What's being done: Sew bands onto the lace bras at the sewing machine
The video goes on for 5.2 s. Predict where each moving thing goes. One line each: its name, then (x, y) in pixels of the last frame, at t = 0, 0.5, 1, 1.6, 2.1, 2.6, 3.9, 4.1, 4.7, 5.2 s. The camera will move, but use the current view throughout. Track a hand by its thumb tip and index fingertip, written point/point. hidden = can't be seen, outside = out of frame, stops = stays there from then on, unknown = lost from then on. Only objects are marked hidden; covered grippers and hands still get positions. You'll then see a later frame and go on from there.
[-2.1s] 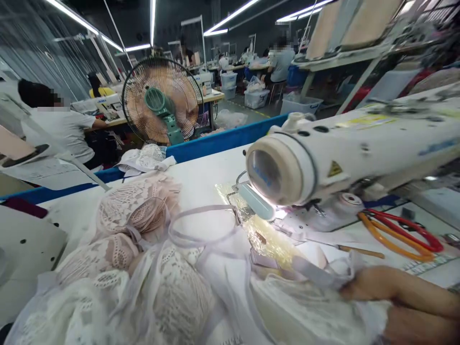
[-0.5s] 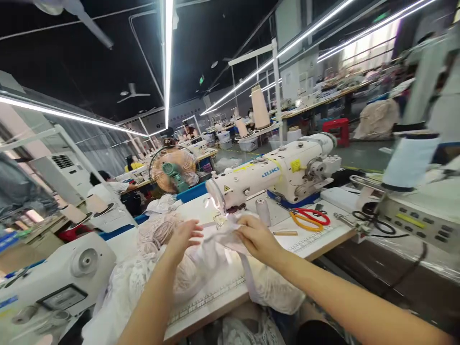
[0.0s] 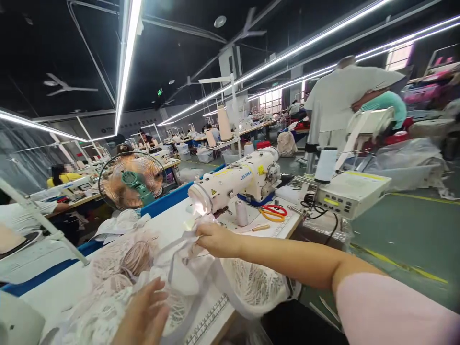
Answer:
white lace bra with lavender bands: (219, 276) (227, 258) (223, 248) (220, 245) (220, 256) stops
right hand: (199, 242)/(200, 247) (208, 239)/(214, 247) (218, 235)/(218, 243) (218, 223)/(213, 227) (206, 232)/(203, 235) (211, 232)/(209, 235) (212, 234)/(209, 242) stops

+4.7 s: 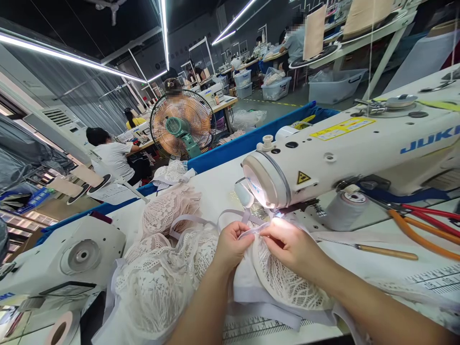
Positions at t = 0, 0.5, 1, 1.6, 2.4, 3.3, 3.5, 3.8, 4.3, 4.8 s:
white lace bra with lavender bands: (284, 282) (284, 282) (285, 284) (290, 289) (298, 294) (293, 291) stops
left hand: (258, 236)/(250, 235) (258, 236)/(251, 235) (255, 237)/(252, 237) (257, 247)/(262, 251) (268, 253)/(272, 259) (272, 250)/(265, 253) (272, 253)/(267, 256) (269, 248)/(263, 254) (266, 244)/(265, 242) (267, 244)/(267, 242)
right hand: (266, 236)/(259, 242) (267, 236)/(259, 242) (267, 237)/(262, 244) (274, 243)/(267, 249) (275, 247)/(267, 236) (286, 246)/(277, 248) (282, 245)/(273, 247) (277, 243)/(272, 240) (273, 245)/(271, 247) (273, 242)/(271, 249)

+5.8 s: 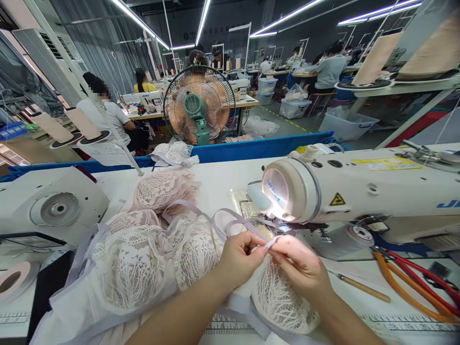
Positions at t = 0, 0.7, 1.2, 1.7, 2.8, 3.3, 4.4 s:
white lace bra with lavender bands: (282, 302) (285, 307) (283, 322) outside outside outside outside
left hand: (267, 250)/(266, 250) (264, 252)/(262, 251) (271, 262)/(267, 265) (299, 290)/(297, 281) outside outside (300, 301)/(282, 287)
right hand: (276, 251)/(267, 252) (273, 254)/(272, 264) (277, 265)/(280, 277) (325, 297)/(313, 289) outside outside (340, 282)/(336, 282)

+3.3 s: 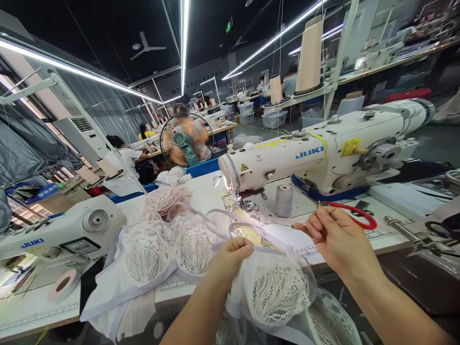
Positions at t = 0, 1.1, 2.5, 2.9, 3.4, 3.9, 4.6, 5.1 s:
white lace bra with lavender bands: (280, 292) (259, 264) (256, 252) (256, 252) (254, 240) (269, 242) (276, 263) (231, 248)
left hand: (257, 247)/(253, 253) (244, 232)/(240, 234) (238, 225)/(238, 226) (238, 224)/(237, 226) (239, 227)/(239, 229) (255, 232)/(260, 234) (250, 234)/(262, 237) (221, 218)/(221, 219)
right hand: (315, 208)/(320, 220) (266, 217)/(266, 218) (243, 211)/(242, 215) (243, 212)/(242, 216) (245, 212)/(247, 218) (254, 207)/(256, 213) (270, 216)/(272, 227) (220, 220)/(217, 226)

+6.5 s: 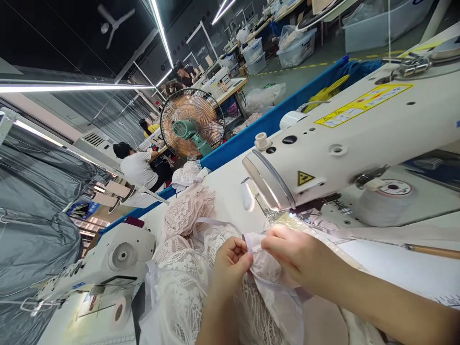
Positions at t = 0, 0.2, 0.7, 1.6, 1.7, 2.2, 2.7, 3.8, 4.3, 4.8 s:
white lace bra with lavender bands: (284, 302) (283, 302) (284, 303) (285, 305) (285, 305) (285, 305) (286, 306) (307, 326) outside (406, 337)
left hand: (253, 254)/(249, 255) (252, 254)/(249, 254) (252, 253)/(248, 255) (253, 253)/(248, 255) (253, 254)/(248, 255) (253, 253)/(249, 255) (253, 255)/(250, 256) (262, 261)/(261, 261) (299, 303)/(313, 297) unknown
right hand: (274, 246)/(271, 256) (271, 245)/(274, 258) (269, 241)/(271, 253) (270, 246)/(275, 260) (270, 246)/(274, 260) (271, 246)/(274, 259) (273, 247)/(278, 260) (288, 261)/(278, 269) (304, 258)/(295, 264) (338, 268)/(332, 267)

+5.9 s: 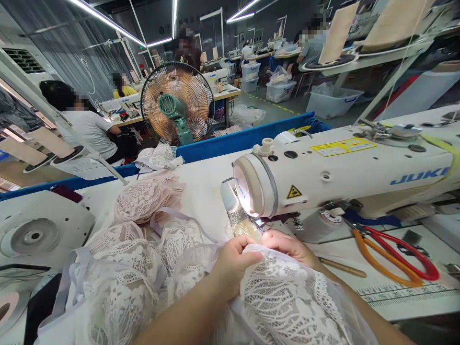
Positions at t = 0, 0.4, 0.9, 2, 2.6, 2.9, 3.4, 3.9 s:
white lace bra with lavender bands: (291, 299) (285, 290) stops
left hand: (263, 257)/(255, 254) (258, 247)/(253, 250) (259, 250)/(254, 251) stops

